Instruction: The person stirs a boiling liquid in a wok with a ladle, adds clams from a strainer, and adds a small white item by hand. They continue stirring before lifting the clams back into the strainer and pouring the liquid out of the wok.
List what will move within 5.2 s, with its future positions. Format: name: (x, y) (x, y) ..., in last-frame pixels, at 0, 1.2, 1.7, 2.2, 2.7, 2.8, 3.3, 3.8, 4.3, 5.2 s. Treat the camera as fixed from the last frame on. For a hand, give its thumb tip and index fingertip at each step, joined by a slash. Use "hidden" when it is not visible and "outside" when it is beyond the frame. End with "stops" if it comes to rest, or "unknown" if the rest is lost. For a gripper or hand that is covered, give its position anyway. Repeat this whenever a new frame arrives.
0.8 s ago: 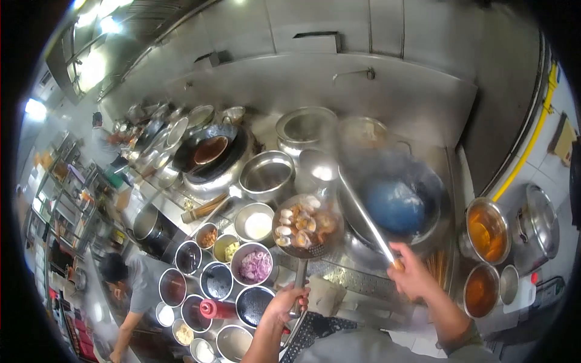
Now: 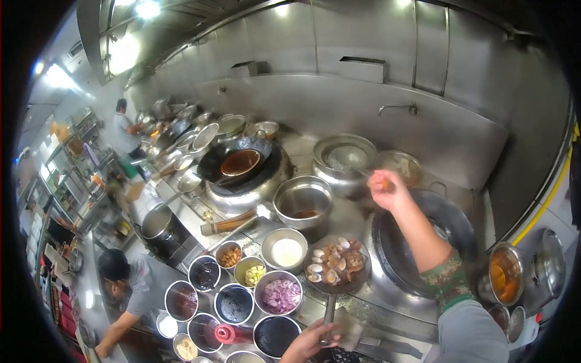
metal strainer with clams: (337, 265) (338, 268) (336, 263) (360, 254) (349, 155) (347, 153) (344, 155) (346, 154) (355, 137) (346, 153)
long steel ladle with wooden grip: (361, 170) (388, 262) (450, 225) (466, 241) (458, 245) (459, 246) (455, 257) (454, 260) (454, 262) (447, 260)
left hand: (331, 323)/(333, 320) (340, 319)/(339, 321) (344, 328)/(344, 324) (350, 313)/(352, 312) (350, 179)/(349, 184) (350, 169)/(349, 174) (349, 164)/(348, 165) (347, 176)/(345, 178) (361, 181)/(358, 182) (350, 163)/(348, 165)
right hand: (378, 170)/(382, 173) (419, 339)/(423, 313) (460, 312)/(465, 285) (478, 318)/(480, 295) (457, 322)/(464, 304) (453, 322)/(461, 307) (443, 323)/(453, 308) (446, 326)/(454, 310) (446, 327)/(455, 311) (438, 326)/(447, 313)

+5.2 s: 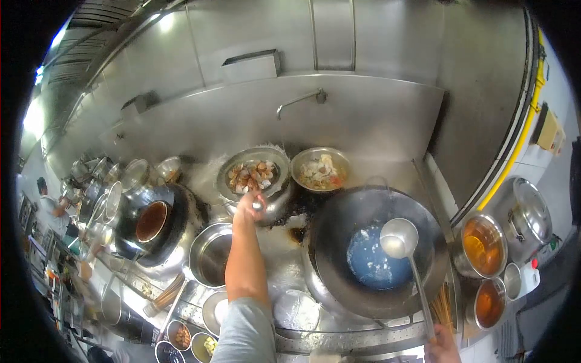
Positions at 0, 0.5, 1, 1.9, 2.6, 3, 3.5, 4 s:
metal strainer with clams: (253, 176) (253, 175) (267, 191) (294, 325) (295, 330) (294, 329) (300, 329) (300, 329)
long steel ladle with wooden grip: (415, 270) (413, 267) (419, 272) (361, 232) (277, 219) (322, 316) (358, 326) (407, 261)
left hand: (259, 190)/(258, 193) (260, 195)/(258, 198) (269, 245)/(274, 247) outside outside outside outside outside
right hand: (428, 344)/(433, 326) (428, 341)/(431, 323) (431, 335)/(430, 317) (387, 285)/(383, 260) (294, 227)/(299, 228) (374, 325)/(367, 326) outside/(402, 343) (443, 333)/(441, 303)

